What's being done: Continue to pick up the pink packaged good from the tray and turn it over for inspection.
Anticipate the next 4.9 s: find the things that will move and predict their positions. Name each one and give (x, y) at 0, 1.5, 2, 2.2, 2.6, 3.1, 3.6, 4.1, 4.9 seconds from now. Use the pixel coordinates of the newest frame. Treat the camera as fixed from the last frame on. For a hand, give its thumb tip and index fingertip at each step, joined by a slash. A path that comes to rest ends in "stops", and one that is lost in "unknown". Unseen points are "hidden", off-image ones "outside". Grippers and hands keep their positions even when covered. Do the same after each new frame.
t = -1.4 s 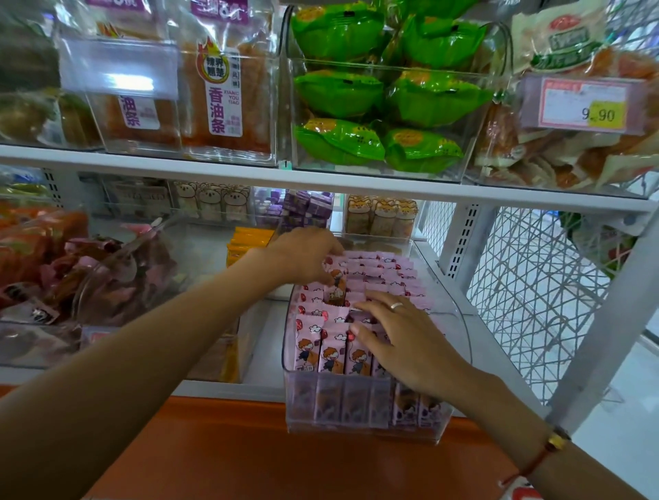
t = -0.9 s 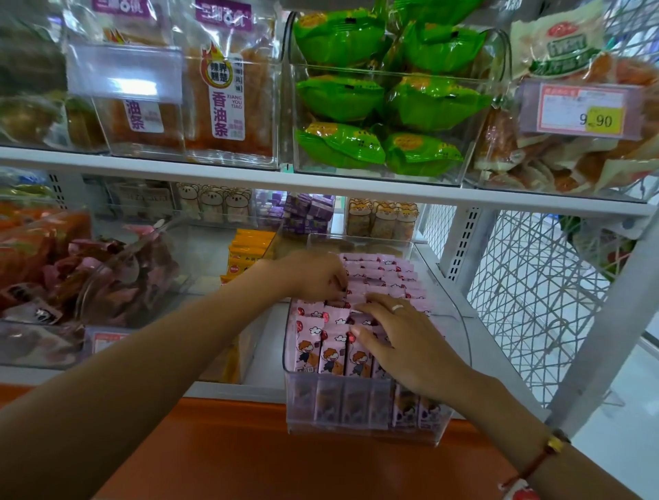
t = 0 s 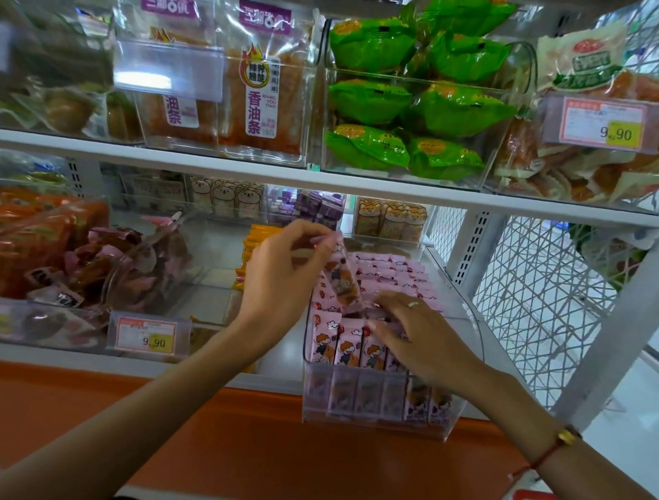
pink snack packet: (341, 276) (367, 277) (371, 276) (359, 273) (363, 279) (351, 265) (354, 258) (349, 270) (354, 297)
left hand: (334, 238)/(338, 233) (373, 300)/(367, 259) (369, 290)/(376, 266) (359, 290)/(366, 253) (357, 292)/(370, 259) (341, 260)/(314, 216) (343, 255)/(329, 244) (352, 263)/(355, 237) (322, 271)/(310, 240)
right hand: (369, 318)/(366, 295) (367, 275)/(376, 265) (378, 269)/(380, 241) (364, 286)/(371, 244) (360, 281)/(372, 238) (374, 280)/(361, 261) (386, 265)/(384, 253) (372, 298)/(366, 283) (345, 313)/(344, 275)

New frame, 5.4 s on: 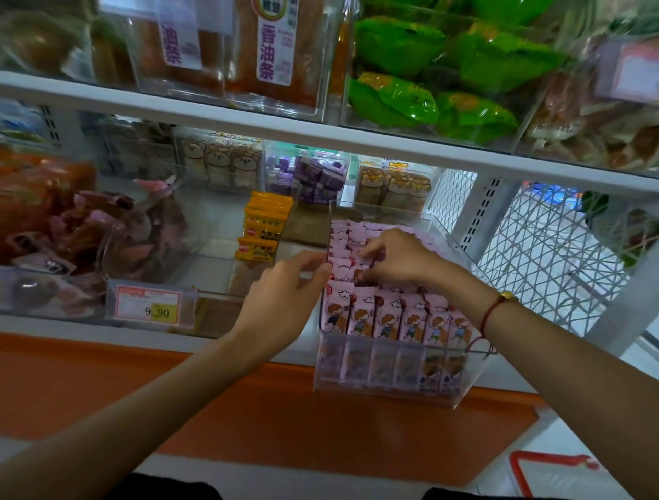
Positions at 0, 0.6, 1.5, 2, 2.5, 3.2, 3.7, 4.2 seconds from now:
pink snack packet: (360, 330) (364, 322) (400, 249) (395, 234) (387, 241) (384, 247) (409, 240) (386, 231)
left hand: (330, 262)/(333, 251) (333, 259)/(322, 234) (394, 283)/(386, 237) (399, 265)/(389, 236) (385, 266)/(379, 228) (393, 250)/(376, 223) (392, 292)/(381, 256) (375, 257)/(365, 214)
right hand: (354, 273)/(351, 253) (360, 293)/(362, 264) (402, 241)/(392, 230) (399, 240)/(387, 223) (400, 247)/(391, 214) (403, 249)/(385, 254) (416, 248)/(424, 209) (383, 264)/(402, 220)

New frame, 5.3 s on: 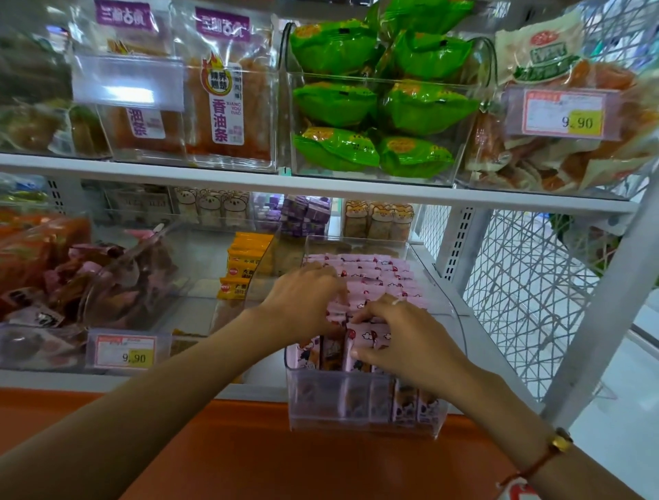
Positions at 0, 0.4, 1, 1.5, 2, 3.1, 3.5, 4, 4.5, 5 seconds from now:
pink snack packet: hidden hidden hidden (363, 259) (353, 245) (364, 279) (363, 275) (341, 271) (313, 260) (321, 260)
left hand: (348, 320)/(349, 293) (301, 309)/(293, 266) (299, 323)/(295, 293) (301, 292)/(300, 277) (298, 297)/(296, 280) (374, 312)/(358, 264) (359, 289)/(368, 288) (341, 298)/(329, 260) (337, 274)/(311, 256) (307, 253)/(303, 252)
right hand: (346, 345)/(345, 311) (332, 320)/(326, 290) (299, 343)/(297, 313) (357, 255)/(350, 252) (355, 223)/(355, 226) (363, 262)/(363, 254) (369, 248)/(363, 253) (349, 273)/(355, 238) (314, 308)/(335, 251) (350, 281)/(353, 258)

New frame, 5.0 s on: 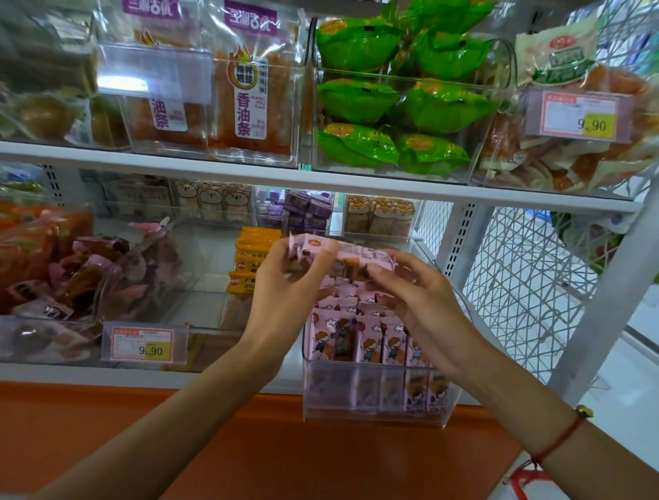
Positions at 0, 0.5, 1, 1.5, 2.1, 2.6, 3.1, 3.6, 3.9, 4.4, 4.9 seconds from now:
pink snack packet: (342, 255) (340, 250) (354, 233) (357, 239) hidden hidden hidden hidden hidden hidden hidden
pink snack packet: hidden hidden hidden hidden hidden (352, 233) (373, 280) (379, 271) (386, 271) (388, 273) (367, 250)
left hand: (331, 247)/(325, 246) (332, 261)/(329, 231) (357, 239)/(356, 218) (357, 244)/(353, 228) (359, 261)/(354, 255) (341, 211)/(338, 221) (327, 248)/(339, 231) (373, 288)/(369, 258) (391, 292)/(401, 276) (380, 299)/(386, 269) (369, 271)/(364, 250)
right hand: (372, 275)/(371, 253) (374, 286)/(385, 256) (364, 318)/(358, 292) (374, 345)/(368, 331) (374, 340)/(365, 334) (373, 326)/(366, 322) (365, 285)/(364, 272) (381, 271)/(365, 259) (387, 273)/(386, 263) (410, 264)/(399, 250) (383, 285)/(384, 235)

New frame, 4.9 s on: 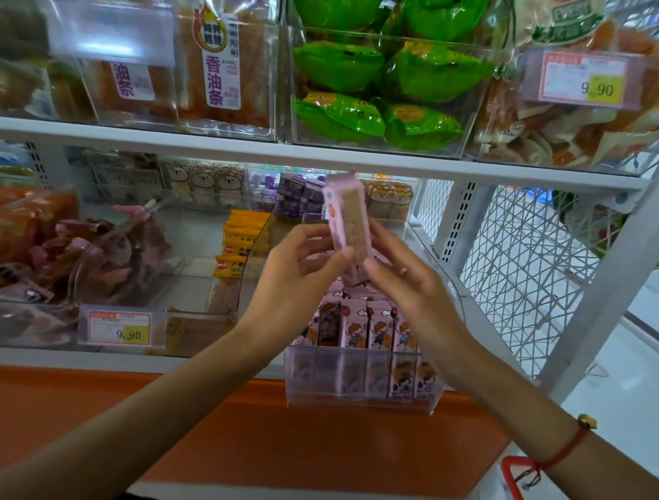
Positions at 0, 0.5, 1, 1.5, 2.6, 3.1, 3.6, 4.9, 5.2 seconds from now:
pink snack packet: (348, 229) (332, 246) (337, 229) (340, 211) hidden hidden hidden hidden hidden
pink snack packet: hidden hidden hidden hidden (348, 246) (333, 232) (350, 259) (344, 254) (358, 247)
left hand: (351, 251)/(346, 229) (325, 239)/(320, 220) (329, 229)/(333, 218) (338, 221)/(339, 197) (353, 242)/(350, 241) (312, 183)/(316, 182) (351, 271)/(333, 228) (346, 276)/(342, 241) (361, 269)/(350, 212)
right hand: (363, 266)/(367, 213) (358, 273)/(348, 253) (370, 262)/(374, 245) (349, 310)/(344, 280) (361, 305)/(352, 270) (358, 289)/(356, 254) (353, 261)/(347, 252) (357, 262)/(354, 235) (384, 241)/(364, 247)

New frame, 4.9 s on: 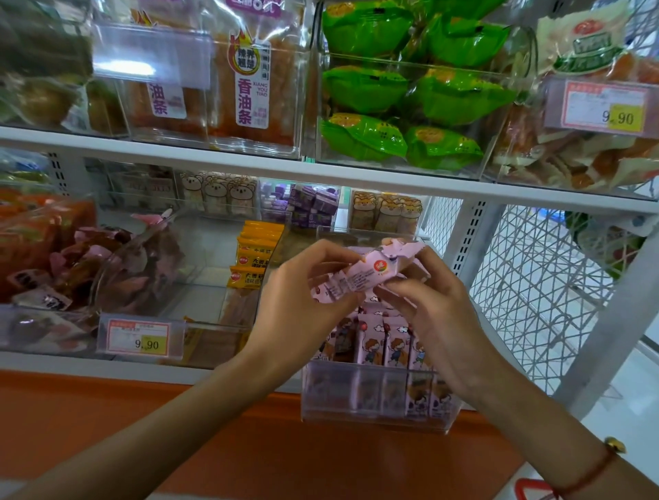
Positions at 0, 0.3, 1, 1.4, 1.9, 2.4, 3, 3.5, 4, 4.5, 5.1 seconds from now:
pink snack packet: (366, 271) (380, 265) (393, 272) (382, 270) (366, 262) (356, 236) (367, 256) hidden hidden hidden hidden
pink snack packet: hidden hidden hidden hidden hidden hidden hidden (367, 266) (361, 241) (361, 275) (385, 273)
left hand: (368, 294)/(365, 259) (384, 287)/(374, 231) (361, 309)/(385, 268) (389, 280)/(375, 258) (367, 267)/(355, 233) (361, 241)/(348, 220) (372, 261)/(367, 240) (376, 269)/(370, 265) (350, 206)/(352, 207) (347, 230)/(351, 229) (383, 295)/(375, 264)
right hand: (379, 280)/(375, 253) (405, 260)/(385, 264) (411, 273)/(399, 256) (384, 288)/(390, 248) (381, 290)/(383, 261) (375, 332)/(361, 301) (379, 328)/(364, 297) (377, 328)/(366, 298) (373, 330)/(359, 309) (356, 294)/(356, 257) (391, 272)/(387, 283)

